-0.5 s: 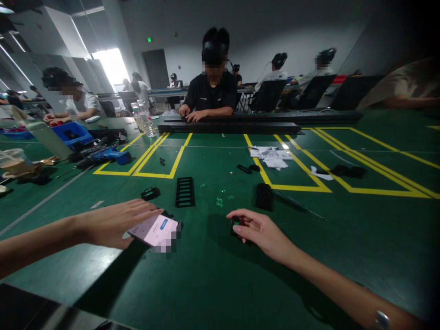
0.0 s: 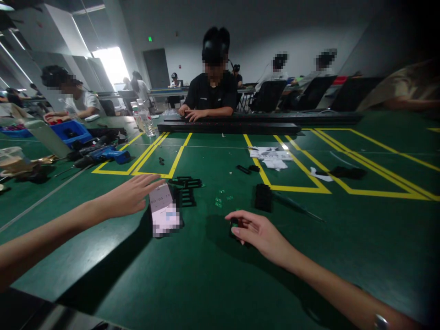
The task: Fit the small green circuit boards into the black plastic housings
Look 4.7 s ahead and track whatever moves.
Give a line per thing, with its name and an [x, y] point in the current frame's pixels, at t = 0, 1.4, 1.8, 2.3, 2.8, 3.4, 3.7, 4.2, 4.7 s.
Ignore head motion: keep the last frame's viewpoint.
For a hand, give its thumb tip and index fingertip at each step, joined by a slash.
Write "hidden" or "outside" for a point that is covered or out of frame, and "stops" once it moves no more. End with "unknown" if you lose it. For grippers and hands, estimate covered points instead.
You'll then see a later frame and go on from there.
left hand: [149, 200]/[166, 184] [147, 201]/[156, 190] [145, 201]/[156, 191] stops

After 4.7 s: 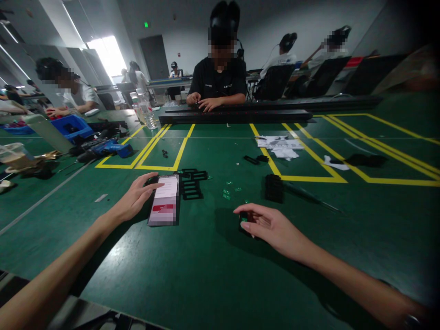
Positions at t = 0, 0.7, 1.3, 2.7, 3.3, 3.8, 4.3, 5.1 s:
left hand: [152, 191]/[163, 185] [152, 191]/[163, 185] [153, 193]/[162, 183] [149, 192]/[154, 189] [149, 192]/[154, 190] [150, 193]/[154, 190] [148, 194]/[153, 191] [153, 231]/[170, 220]

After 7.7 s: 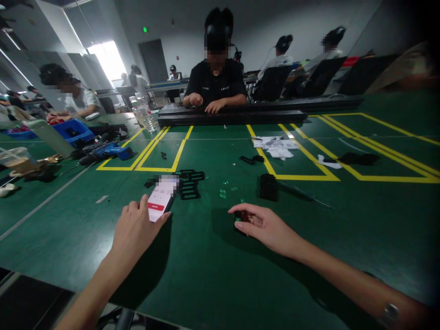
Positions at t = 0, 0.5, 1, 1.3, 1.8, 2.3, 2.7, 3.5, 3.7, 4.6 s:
smartphone: [161, 199] [153, 194] [166, 168] [172, 154] [180, 148] [177, 145] [180, 147] stops
left hand: [165, 213]/[147, 199] [154, 209]/[146, 217] unknown

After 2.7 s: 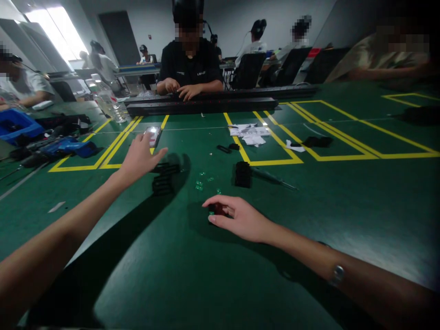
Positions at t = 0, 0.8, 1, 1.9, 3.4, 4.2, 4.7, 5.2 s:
left hand: [167, 151]/[156, 137] [216, 229]/[216, 207] [213, 226]/[216, 205] [213, 230]/[213, 209] [212, 233]/[213, 207] [212, 230]/[215, 208] [210, 228]/[214, 213] [210, 228]/[212, 215]
right hand: [209, 219]/[203, 208] [211, 219]/[202, 199] [210, 218]/[201, 199] [208, 222]/[200, 212] [210, 223]/[205, 216] [209, 221]/[208, 220] stops

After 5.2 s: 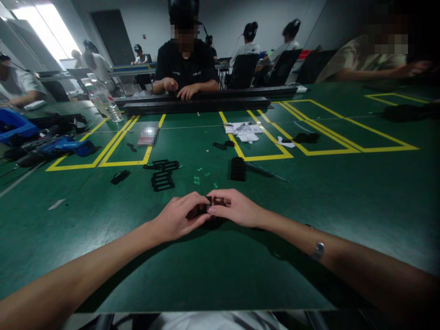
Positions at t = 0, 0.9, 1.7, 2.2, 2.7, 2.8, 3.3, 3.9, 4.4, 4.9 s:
right hand: [206, 211]/[207, 211] [207, 211]/[208, 213] [208, 199]/[211, 213] [208, 200]/[214, 214] [206, 210]/[210, 213] [206, 213]/[210, 213] [206, 213]/[209, 212] [206, 213]/[208, 212] [206, 213]/[209, 212] [205, 207]/[207, 210]

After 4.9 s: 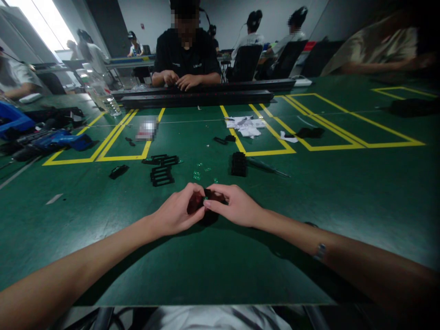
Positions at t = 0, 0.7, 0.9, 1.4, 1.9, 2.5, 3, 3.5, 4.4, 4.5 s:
left hand: [205, 210]/[203, 197] [204, 208]/[203, 196] [204, 208]/[204, 196] [204, 207]/[205, 195] [205, 209]/[205, 195] [205, 211]/[210, 195] [207, 213]/[215, 191] [208, 213]/[208, 196] stops
right hand: [205, 203]/[207, 205] [205, 201]/[209, 204] [205, 200]/[209, 203] [205, 201]/[206, 203] [205, 200]/[205, 201] [207, 204]/[201, 201] [209, 209]/[203, 204] [208, 207]/[205, 203] [210, 193]/[207, 203] [210, 192]/[208, 204]

